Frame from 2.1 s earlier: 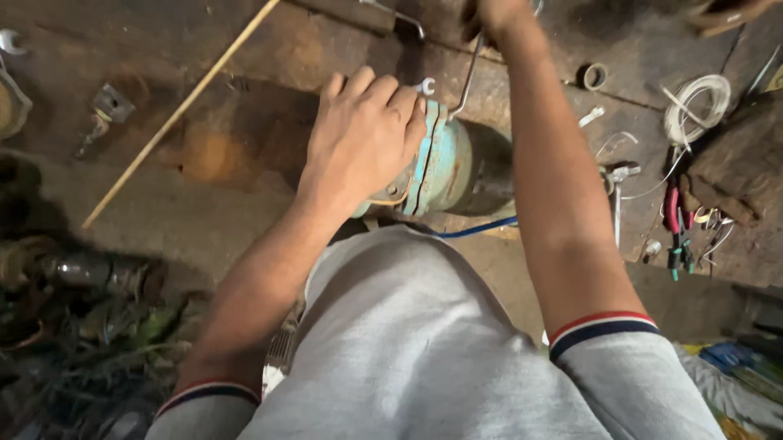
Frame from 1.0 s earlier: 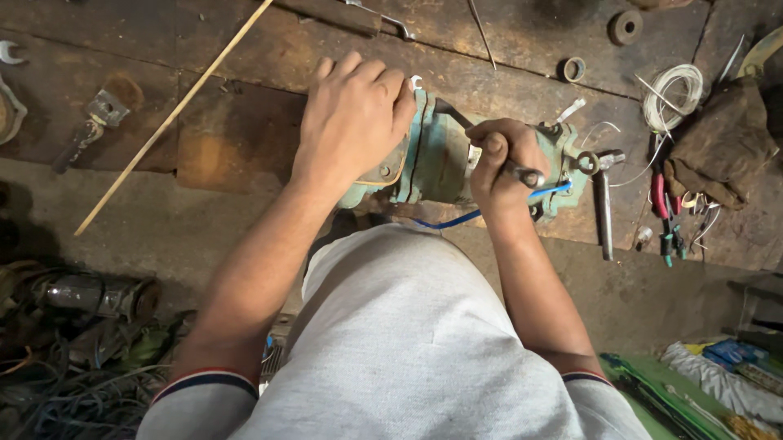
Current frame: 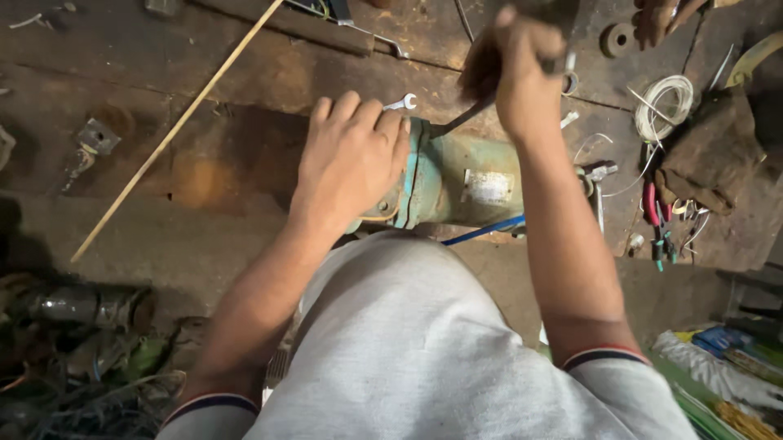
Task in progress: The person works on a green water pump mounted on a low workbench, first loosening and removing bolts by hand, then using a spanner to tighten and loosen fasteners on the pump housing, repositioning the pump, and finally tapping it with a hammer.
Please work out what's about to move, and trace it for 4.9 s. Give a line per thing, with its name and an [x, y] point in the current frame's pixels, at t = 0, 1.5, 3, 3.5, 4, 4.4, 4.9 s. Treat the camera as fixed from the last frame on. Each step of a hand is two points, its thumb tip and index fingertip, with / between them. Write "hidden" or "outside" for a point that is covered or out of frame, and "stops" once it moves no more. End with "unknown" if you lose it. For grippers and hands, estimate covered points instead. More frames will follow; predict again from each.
long offset ring spanner: [495, 98] [491, 157] hidden [469, 285] [409, 214] [406, 222] [401, 226]
left hand: [406, 126]/[392, 122] [420, 106]/[403, 110] [453, 131]/[437, 60] [442, 238]/[455, 231] [362, 174]/[365, 167] [372, 165]/[375, 159] [374, 165]/[378, 161]
right hand: [520, 20]/[487, 68] [514, 169]/[498, 152] [592, 39]/[576, 55] [470, 288]/[467, 229] [408, 209]/[400, 207] [409, 196]/[396, 207] [410, 196]/[393, 206]

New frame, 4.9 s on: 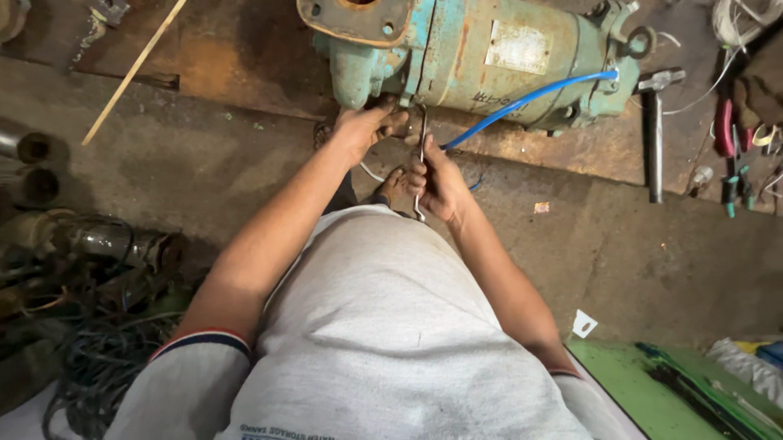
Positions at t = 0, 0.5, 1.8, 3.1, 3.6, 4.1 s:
left hand: [396, 97]/[400, 94] [396, 97]/[398, 93] [396, 88]/[396, 89] [395, 93]/[393, 91] [397, 93]/[393, 86] [397, 95]/[388, 81]
right hand: [432, 129]/[413, 140] [437, 139]/[424, 151] [423, 119]/[406, 134] [432, 122]/[416, 137] [427, 132]/[412, 159] [439, 133]/[427, 148]

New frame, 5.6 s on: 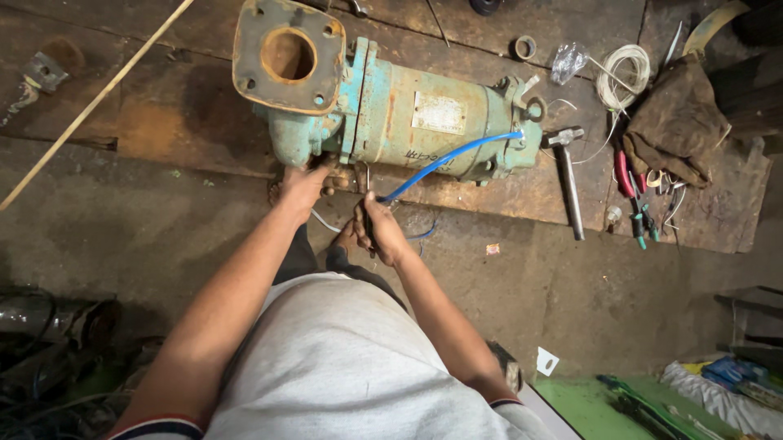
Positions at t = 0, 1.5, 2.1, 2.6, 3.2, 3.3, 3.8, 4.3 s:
green water pump: [394, 110] [394, 110] [394, 110] [394, 110] [416, 115] [414, 125] [406, 107] [398, 135]
long offset ring spanner: [369, 208] [421, 248] [414, 283] [401, 294] [504, 250] [561, 236] [565, 98] [558, 135]
small silver open-end spanner: hidden hidden [383, 97] [383, 97] [289, 73] [278, 63] [218, 21] [213, 55]
left hand: [338, 155]/[337, 148] [253, 103]/[252, 99] [336, 94]/[363, 79] [363, 113]/[377, 97] [276, 69]/[273, 70] [258, 85]/[276, 96] [250, 64]/[229, 47] [232, 62]/[220, 42]
right hand: [369, 181]/[356, 209] [417, 250]/[414, 247] [412, 288]/[407, 286] [399, 299]/[395, 302] [488, 249]/[480, 252] [544, 231]/[537, 221] [557, 91]/[528, 88] [557, 127]/[538, 113]

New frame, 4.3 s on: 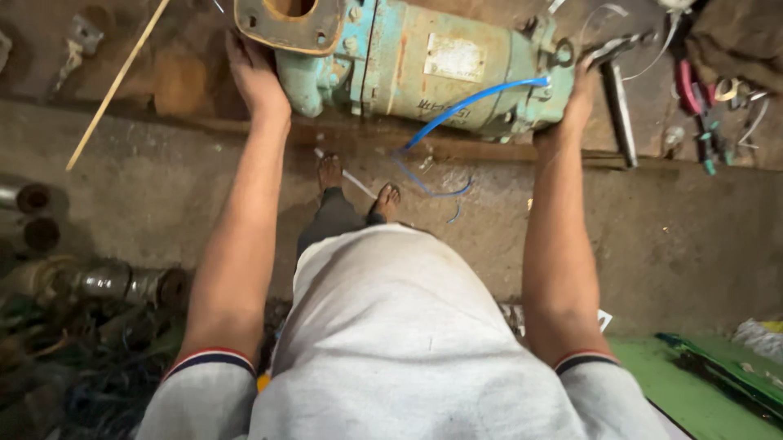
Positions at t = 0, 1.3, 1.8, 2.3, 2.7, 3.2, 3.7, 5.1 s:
long offset ring spanner: [599, 53] [391, 172] [443, 196] [427, 207] [426, 210] [423, 208] [414, 195] [386, 163]
small silver open-end spanner: [221, 9] [341, 158] [361, 132] [368, 129] [368, 129] [374, 130] [377, 128] hidden
left hand: [241, 15]/outside [339, 166]/[337, 160] [359, 156]/[359, 135] [359, 157]/[360, 136] [358, 158]/[361, 135] [367, 171]/[367, 138] [373, 159]/[375, 131] [353, 117]/[353, 120]
right hand: [598, 42]/[574, 32] [380, 175]/[372, 160] [435, 193]/[425, 192] [417, 210]/[405, 214] [419, 213]/[409, 220] [414, 208]/[406, 215] [414, 199]/[411, 194] [386, 140]/[380, 157]

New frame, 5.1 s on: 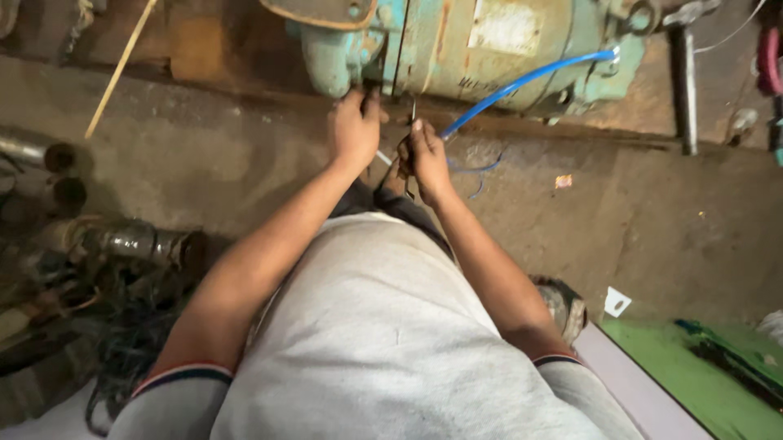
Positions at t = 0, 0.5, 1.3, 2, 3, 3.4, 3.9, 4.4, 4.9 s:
long offset ring spanner: [412, 137] [413, 134] [415, 152] [417, 133] [410, 145] [431, 122] [420, 91] [422, 175] [422, 138]
right hand: [414, 112]/[407, 130] [411, 110]/[403, 124] [418, 121]/[407, 130] [420, 108]/[408, 125] [415, 139]/[395, 161] [466, 81]/[450, 105] [450, 118]/[427, 94] [419, 187]/[438, 138] [428, 124]/[413, 142]

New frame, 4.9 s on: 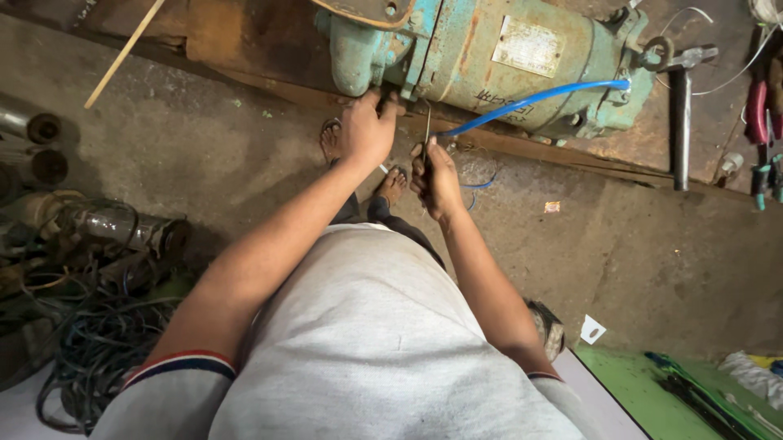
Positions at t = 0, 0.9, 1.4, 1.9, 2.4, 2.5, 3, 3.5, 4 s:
long offset ring spanner: [426, 149] [417, 145] [431, 162] [435, 161] [422, 144] [423, 149] [420, 155] [448, 177] [451, 186]
left hand: [395, 92]/[391, 94] [396, 95]/[394, 99] [406, 108]/[402, 111] [403, 99]/[402, 101] [401, 93]/[398, 99] [402, 94]/[399, 100] [402, 99]/[401, 100] [404, 111]/[402, 112] [392, 128]/[380, 139]
right hand: [433, 136]/[417, 152] [420, 128]/[402, 124] [434, 152]/[421, 171] [442, 147]/[428, 176] [431, 120]/[409, 151] [432, 126]/[409, 156] [428, 144]/[408, 170] [452, 172]/[451, 206] [451, 199]/[465, 206]

